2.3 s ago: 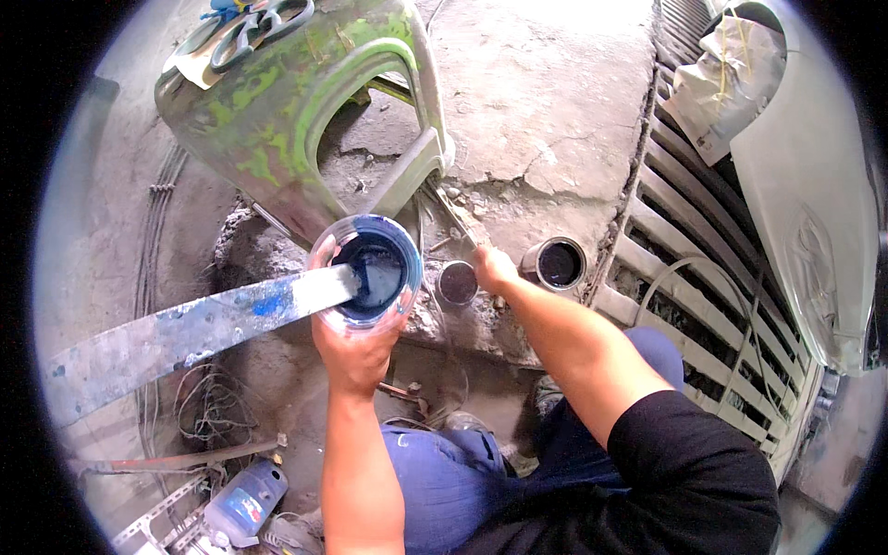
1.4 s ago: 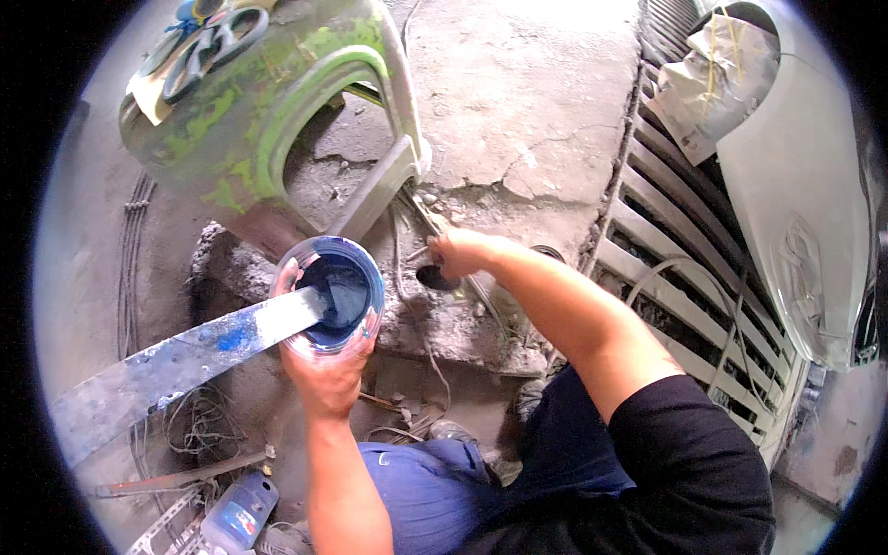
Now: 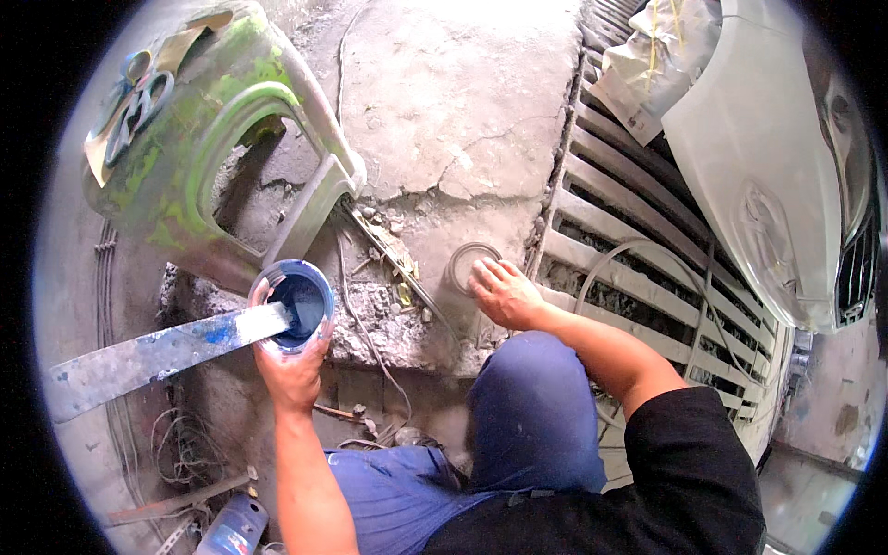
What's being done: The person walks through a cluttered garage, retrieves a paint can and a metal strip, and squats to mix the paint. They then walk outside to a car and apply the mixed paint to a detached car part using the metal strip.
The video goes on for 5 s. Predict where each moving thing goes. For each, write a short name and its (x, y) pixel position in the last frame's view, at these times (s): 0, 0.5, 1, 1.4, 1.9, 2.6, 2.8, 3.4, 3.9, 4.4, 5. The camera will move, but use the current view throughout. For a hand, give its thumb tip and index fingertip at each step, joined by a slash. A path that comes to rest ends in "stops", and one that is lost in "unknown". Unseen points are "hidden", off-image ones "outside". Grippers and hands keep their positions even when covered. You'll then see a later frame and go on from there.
clear plastic cup of blue paint: (291, 307) (278, 334) (266, 344) (271, 342) (256, 344) outside hidden hidden hidden hidden hidden
long paint-stained metal strip: (166, 351) (177, 390) (170, 404) (172, 403) (154, 426) outside hidden hidden hidden hidden hidden
small metal paint can: (475, 272) (475, 272) (475, 272) (475, 272) (448, 277) (450, 342) (356, 475) hidden hidden hidden hidden
round metal can lid: (475, 268) (494, 256) (494, 256) (471, 266) (452, 274) (450, 340) (348, 479) hidden hidden hidden hidden
left hand: (328, 326)/(270, 282) (320, 352)/(251, 307) (310, 354)/(240, 320) (318, 362)/(246, 326) (296, 360)/(233, 322) outside/(164, 552) unknown
right hand: (480, 303)/(474, 279) (436, 262)/(441, 254) (459, 246)/(461, 224) (436, 269)/(437, 232) (472, 303)/(458, 244) (508, 316)/(446, 250) (449, 419)/(337, 363) unknown

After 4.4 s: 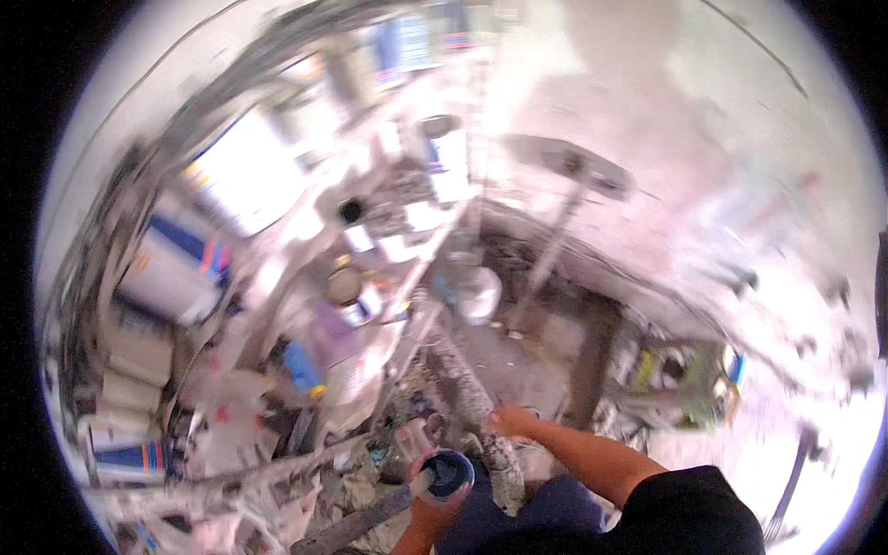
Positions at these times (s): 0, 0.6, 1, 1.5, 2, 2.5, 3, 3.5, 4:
clear plastic cup of blue paint: (445, 476) (725, 473) (763, 482) (809, 470) (819, 469) (835, 460) (844, 461) hidden hidden
long paint-stained metal strip: (364, 520) (741, 425) (790, 429) (826, 429) (833, 434) (845, 432) (851, 442) hidden hidden
left hand: (463, 481)/(435, 457) (714, 496)/(734, 452) (753, 500)/(771, 470) (802, 481)/(813, 465) (815, 477)/(822, 463) (832, 467)/(838, 455) (842, 463)/(847, 458) unknown
right hand: (481, 424)/(490, 421) (600, 550)/(595, 546) outside (729, 526)/(721, 526) (766, 512)/(760, 514) (820, 491)/(821, 487) (836, 483)/(835, 485) unknown

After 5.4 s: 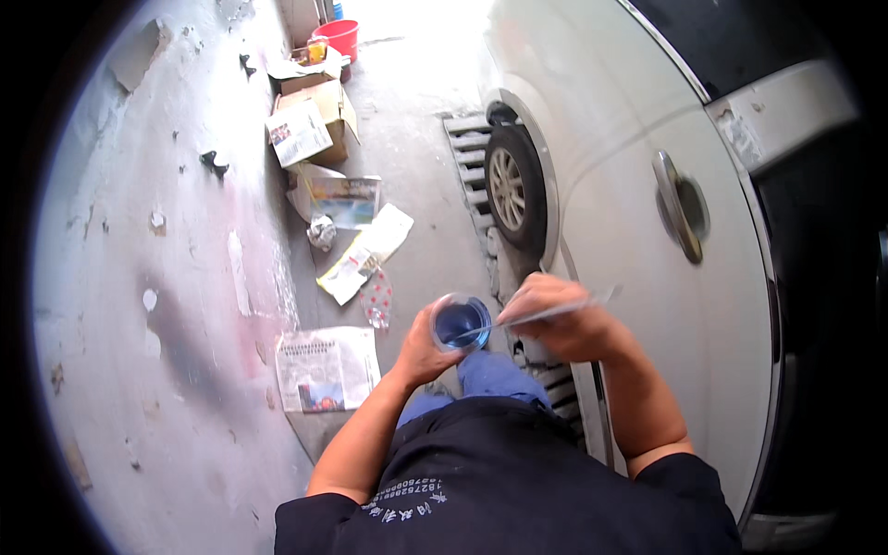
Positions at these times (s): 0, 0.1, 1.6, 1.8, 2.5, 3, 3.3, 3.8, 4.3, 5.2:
clear plastic cup of blue paint: (461, 325) (455, 298) outside outside outside outside outside outside outside outside
long paint-stained metal strip: (544, 314) (544, 234) outside outside outside outside outside outside outside outside
left hand: (468, 348)/(448, 298) (463, 322)/(443, 272) (388, 5)/outside outside outside outside outside outside outside outside
right hand: (516, 324)/(504, 315) (510, 271)/(498, 258) outside outside outside outside outside outside stops

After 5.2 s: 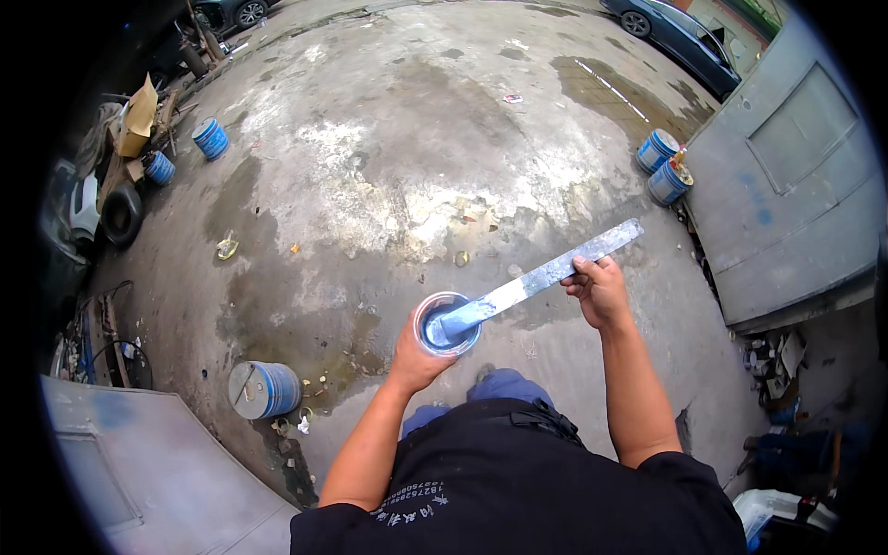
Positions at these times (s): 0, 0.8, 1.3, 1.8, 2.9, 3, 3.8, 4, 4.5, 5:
clear plastic cup of blue paint: (447, 325) (437, 130) (405, 55) (398, 28) (355, 3) (354, 3) outside outside outside outside
long paint-stained metal strip: (544, 276) (503, 98) (450, 45) (440, 30) outside outside outside outside stops
left hand: (465, 349)/(442, 299) (445, 139)/(433, 121) (413, 60)/(404, 51) (404, 30)/(395, 26) (358, 1)/(354, 4) (358, 0)/(354, 4) outside outside outside outside
right hand: (582, 255)/(581, 255) (525, 87)/(525, 88) (469, 36)/(469, 37) (459, 21)/(458, 21) outside outside outside outside stops

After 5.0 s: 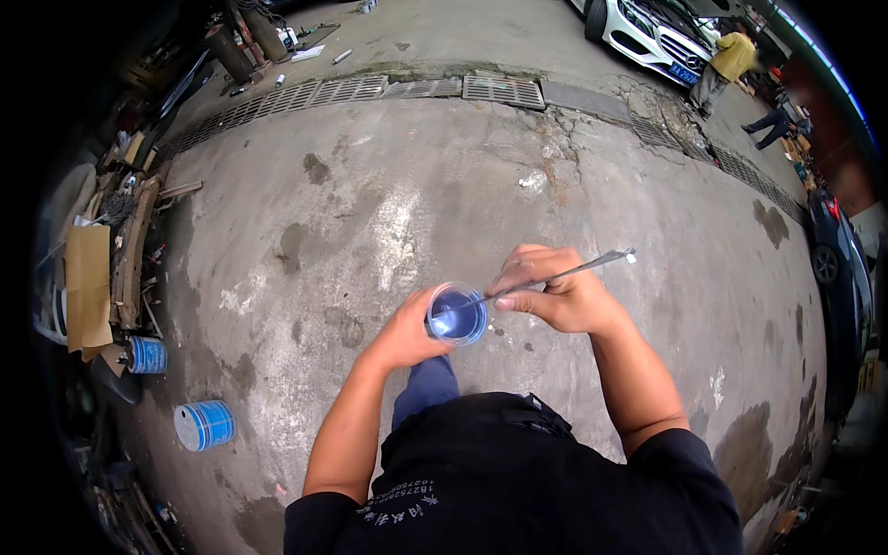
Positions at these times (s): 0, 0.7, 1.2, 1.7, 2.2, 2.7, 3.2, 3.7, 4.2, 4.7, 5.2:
clear plastic cup of blue paint: (455, 315) (435, 127) (400, 67) (384, 40) (375, 16) outside outside outside outside outside outside
long paint-stained metal strip: (534, 283) (460, 85) (450, 10) outside outside outside outside outside outside outside outside
left hand: (455, 343)/(453, 289) (440, 143)/(433, 112) (409, 75)/(395, 61) (394, 42)/(386, 34) (383, 20)/(376, 12) outside outside outside outside outside outside
right hand: (502, 309)/(501, 296) (439, 91)/(437, 83) (434, 14)/(436, 11) outside outside outside outside outside outside outside outside

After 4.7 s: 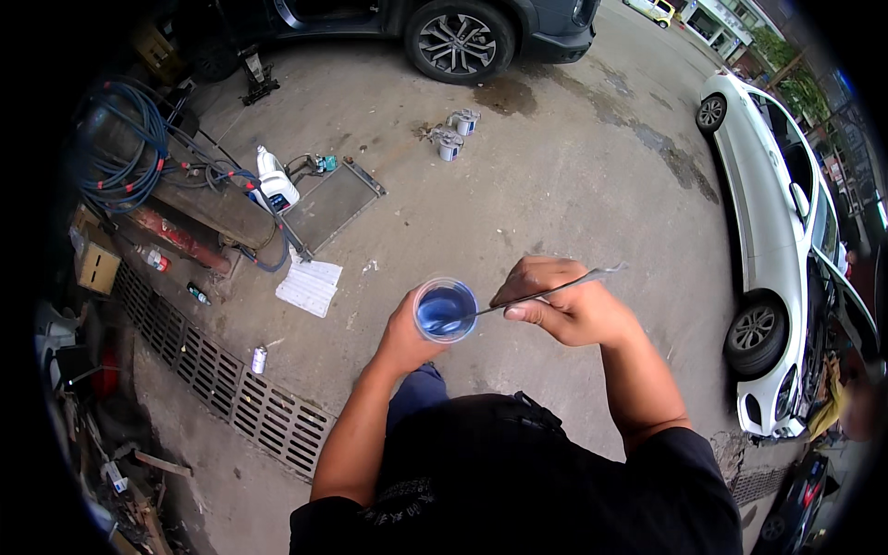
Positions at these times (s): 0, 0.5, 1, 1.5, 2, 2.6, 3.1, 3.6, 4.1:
clear plastic cup of blue paint: (445, 309) (424, 164) (412, 77) (387, 47) (382, 46) (398, 4) outside outside outside
long paint-stained metal strip: (534, 296) (499, 88) (479, 45) (442, 26) (401, 4) outside outside outside outside
left hand: (456, 335)/(440, 285) (434, 184)/(415, 143) (428, 87)/(399, 65) (399, 54)/(378, 40) (387, 51)/(379, 41) (400, 8)/outside outside outside outside
right hand: (504, 306)/(508, 296) (482, 93)/(487, 101) (507, 29)/(504, 34) (468, 11)/(465, 15) (392, 5)/(395, 8) outside outside outside outside

